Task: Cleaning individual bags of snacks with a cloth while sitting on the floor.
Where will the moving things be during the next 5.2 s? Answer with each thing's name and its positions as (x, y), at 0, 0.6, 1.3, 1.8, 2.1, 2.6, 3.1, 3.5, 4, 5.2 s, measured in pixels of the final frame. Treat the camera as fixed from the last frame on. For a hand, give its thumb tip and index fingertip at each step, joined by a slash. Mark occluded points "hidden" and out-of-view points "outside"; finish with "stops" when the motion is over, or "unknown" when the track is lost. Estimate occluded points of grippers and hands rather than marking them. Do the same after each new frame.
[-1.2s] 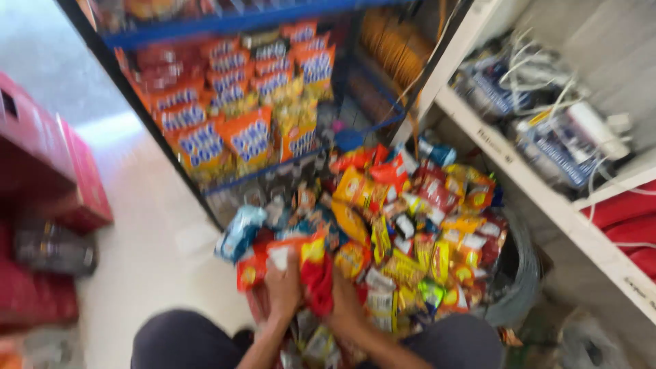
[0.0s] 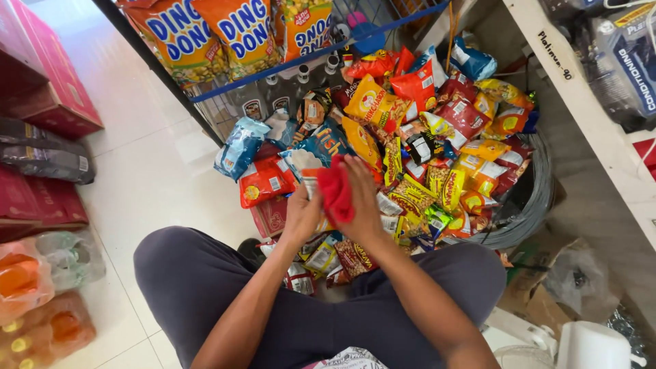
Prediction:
red cloth: (335, 193) (366, 175) (358, 189) (330, 209) (351, 192) (308, 214) (348, 193) (308, 215) (349, 195) (343, 193)
orange Ding Dong snack bag: (315, 195) (342, 224) (331, 209) (318, 182) (329, 218) (302, 172) (327, 223) (293, 178) (331, 232) (314, 185)
left hand: (321, 184)/(325, 178) (326, 191)/(338, 195) (331, 193)/(322, 179) (313, 191)/(324, 183) (329, 195)/(341, 199) (290, 173)/(313, 179) (327, 194)/(341, 198) (282, 170)/(308, 173) (330, 206)/(336, 207) (306, 176)/(311, 176)
right hand: (325, 202)/(339, 166) (381, 166)/(364, 159) (355, 186)/(344, 179) (322, 210)/(341, 170) (355, 179)/(346, 173) (301, 235)/(309, 193) (351, 181)/(349, 175) (310, 224)/(319, 187) (350, 178)/(350, 176) (351, 180)/(337, 182)

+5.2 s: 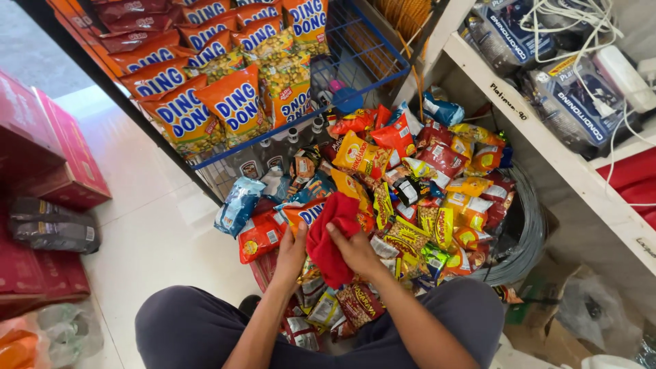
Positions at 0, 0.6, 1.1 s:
red cloth: (333, 236) (318, 240) (375, 218)
orange Ding Dong snack bag: (306, 231) (292, 225) (346, 203)
left hand: (297, 224)/(303, 222) (284, 222)/(297, 219) (334, 191)/(329, 164)
right hand: (339, 223)/(327, 225) (315, 241)/(317, 236) (368, 226)/(369, 203)

